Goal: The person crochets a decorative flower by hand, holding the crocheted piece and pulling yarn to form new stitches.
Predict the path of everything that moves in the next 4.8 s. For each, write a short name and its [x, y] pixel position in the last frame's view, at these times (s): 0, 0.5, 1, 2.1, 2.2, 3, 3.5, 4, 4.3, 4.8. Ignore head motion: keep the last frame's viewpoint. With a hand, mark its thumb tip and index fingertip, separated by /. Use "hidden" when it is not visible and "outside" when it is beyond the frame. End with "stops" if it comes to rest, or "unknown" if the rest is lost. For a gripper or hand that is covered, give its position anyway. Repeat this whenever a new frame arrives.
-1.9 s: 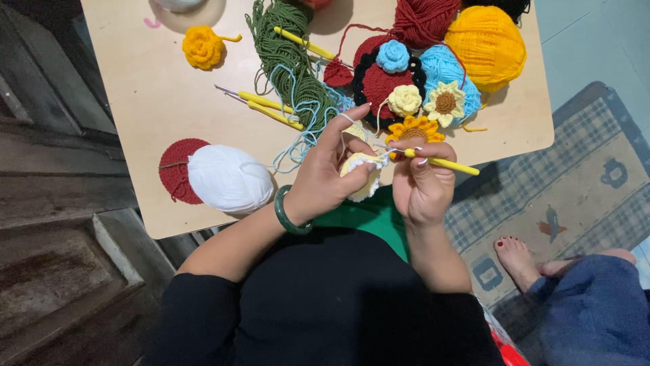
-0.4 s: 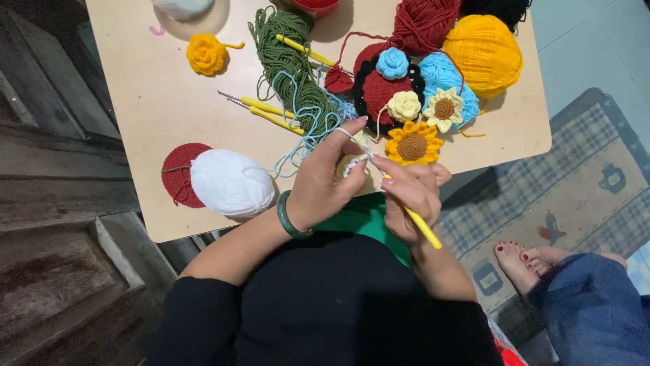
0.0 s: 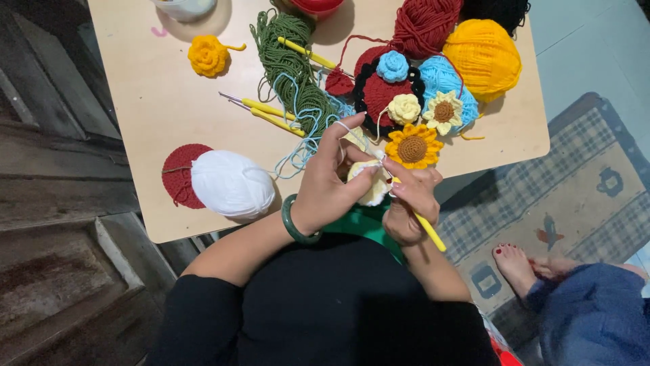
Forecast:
yellow-handled crochet hook: [411, 208] [413, 202] [435, 204] [430, 177] [428, 176] [423, 177] [437, 187] [444, 187] [445, 188] [436, 198]
pale yellow crocheted piece with white edging: [368, 183] [377, 195] [359, 196] [366, 192] [367, 193] [368, 195] [378, 193] [404, 224] [392, 209] [378, 195]
left hand: [372, 171]/[357, 116] [387, 177]/[359, 108] [371, 180]/[360, 103] [385, 172]/[388, 100] [387, 175]/[387, 99] [382, 179]/[383, 99] [384, 193]/[382, 137] [378, 198]/[384, 171] [365, 185]/[377, 188] [401, 187]/[402, 158]
right hand: [397, 192]/[389, 190] [400, 198]/[397, 196] [424, 206]/[409, 197] [431, 175]/[419, 171] [429, 176]/[417, 171] [424, 177]/[414, 168] [436, 189]/[420, 187] [451, 193]/[438, 194] [447, 192]/[432, 192] [426, 199]/[412, 193]

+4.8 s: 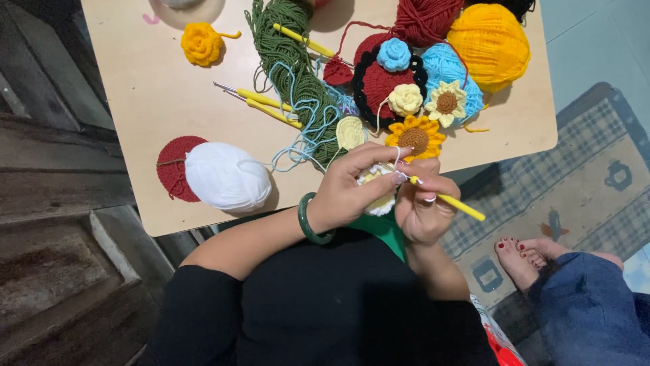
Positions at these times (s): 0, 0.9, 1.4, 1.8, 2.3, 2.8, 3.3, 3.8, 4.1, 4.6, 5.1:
yellow-handled crochet hook: [439, 194] [427, 187] [433, 189] [436, 196] [441, 210] [443, 212] [444, 193] [438, 194] [433, 201] [423, 213] [440, 196]
pale yellow crocheted piece with white edging: [379, 190] [369, 199] [368, 204] [362, 210] [355, 208] [352, 208] [357, 206] [375, 200] [379, 201] [396, 194] [381, 206]
left hand: [403, 182]/[404, 153] [390, 182]/[392, 126] [390, 190]/[396, 130] [388, 198]/[403, 141] [376, 197]/[406, 146] [365, 198]/[409, 151] [376, 196]/[413, 146] [393, 189]/[411, 134] [390, 187]/[412, 131] [414, 193]/[408, 124] [404, 194]/[399, 114]
right hand: [429, 195]/[415, 188] [428, 187]/[421, 182] [434, 187]/[425, 182] [436, 197]/[425, 196] [431, 212]/[420, 206] [432, 211]/[419, 208] [443, 190]/[428, 188] [434, 191]/[431, 183] [421, 195]/[416, 184] [409, 197]/[411, 199] [431, 199]/[429, 196]

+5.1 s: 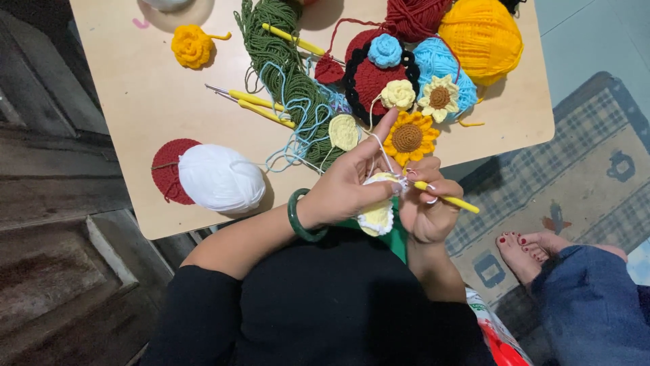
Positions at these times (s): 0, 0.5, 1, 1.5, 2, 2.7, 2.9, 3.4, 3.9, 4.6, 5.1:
yellow-handled crochet hook: [437, 193] [448, 192] [417, 206] [442, 195] [446, 190] [440, 201] [443, 200] [442, 196] [447, 189] [449, 181] [457, 187]
pale yellow crocheted piece with white edging: [378, 204] [366, 205] [375, 203] [367, 207] [359, 208] [366, 215] [358, 213] [362, 211] [380, 198] [381, 182] [385, 180]
left hand: [400, 191]/[393, 111] [387, 191]/[393, 119] [393, 189]/[401, 125] [390, 188]/[402, 121] [382, 186]/[403, 130] [392, 192]/[413, 124] [383, 191]/[409, 128] [387, 193]/[415, 136] [397, 188]/[404, 120] [385, 185]/[402, 127] [387, 186]/[399, 131]
right hand: [428, 196]/[425, 194] [444, 193]/[440, 192] [400, 203]/[400, 201] [436, 199]/[433, 195] [448, 194]/[443, 191] [436, 205]/[433, 202] [440, 204]/[439, 200] [443, 203]/[437, 196] [445, 192]/[437, 189] [450, 184]/[441, 182] [453, 191]/[442, 188]

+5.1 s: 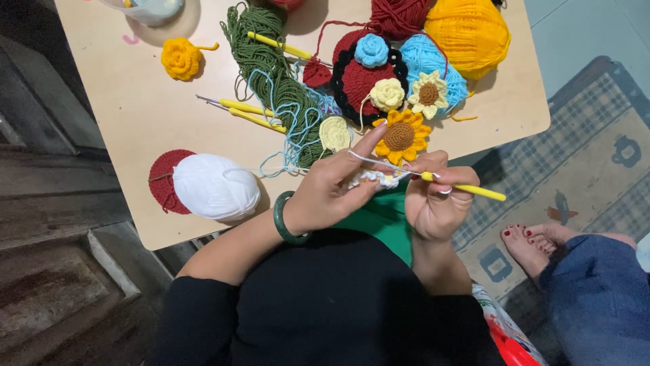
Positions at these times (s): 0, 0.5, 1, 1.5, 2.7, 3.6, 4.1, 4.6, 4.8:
yellow-handled crochet hook: [449, 183] [452, 208] [443, 205] [414, 221] [451, 222] [448, 203] [438, 220] [441, 213] [442, 210]
pale yellow crocheted piece with white edging: [374, 180] [368, 174] [366, 173] [368, 174] [367, 198] [363, 194] [376, 191] [375, 197] [374, 198]
left hand: [377, 185]/[383, 130] [371, 179]/[369, 136] [369, 174]/[368, 133] [372, 173]/[362, 125] [375, 202]/[375, 108] [374, 195]/[388, 107] [393, 202]/[399, 121] [400, 195]/[411, 129] [397, 194]/[408, 124]
right hand: [446, 187]/[435, 184] [437, 209]/[424, 203] [424, 200]/[415, 196] [394, 215]/[397, 200] [444, 236]/[435, 214] [444, 211]/[425, 199] [421, 224]/[411, 208] [432, 216]/[421, 206] [435, 211]/[425, 205]

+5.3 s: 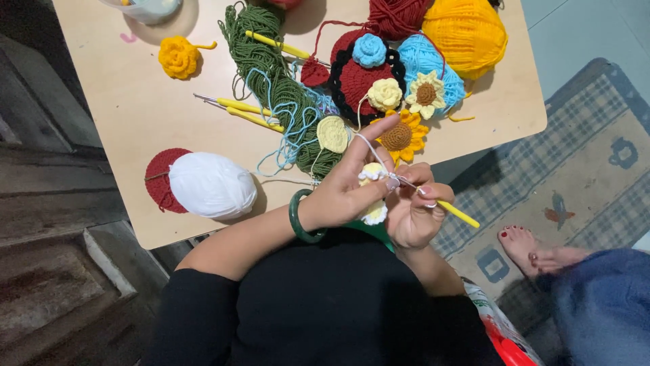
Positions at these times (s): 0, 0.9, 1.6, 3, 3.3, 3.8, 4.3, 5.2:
yellow-handled crochet hook: [435, 199] [433, 186] [441, 201] [438, 205] [443, 201] [444, 204] [444, 203] [433, 179]
pale yellow crocheted piece with white edging: [374, 193] [363, 198] [356, 199] [353, 200] [356, 200] [360, 197] [355, 197] [368, 192]
left hand: [391, 184]/[392, 115] [391, 194]/[388, 99] [377, 199]/[394, 125] [370, 203]/[407, 145] [378, 202]/[410, 138] [385, 198]/[405, 120] [378, 200]/[411, 131] [385, 192]/[411, 127]
right hand: [430, 198]/[421, 197] [432, 183]/[423, 182] [427, 202]/[415, 199] [421, 208]/[408, 203] [426, 202]/[413, 197] [426, 202]/[415, 196] [424, 204]/[413, 200] [432, 180]/[422, 179]

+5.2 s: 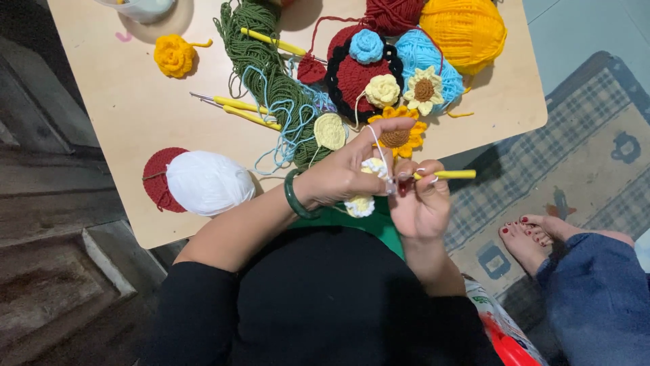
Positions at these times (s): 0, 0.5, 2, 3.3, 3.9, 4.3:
yellow-handled crochet hook: [432, 176] [434, 209] [438, 177] [434, 197] [430, 182] [417, 210]
pale yellow crocheted piece with white edging: [366, 189] [379, 189] [376, 193] [356, 196] [357, 198] [374, 202]
left hand: [383, 189]/[410, 123] [401, 187]/[405, 118] [374, 182]/[388, 149] [379, 185]/[391, 139] [378, 186]/[393, 156] [395, 187]/[402, 142]
right hand: [432, 177]/[421, 176] [417, 203]/[411, 192] [428, 177]/[415, 170] [420, 200]/[414, 196] [423, 186]/[417, 180] [388, 189]/[398, 198]

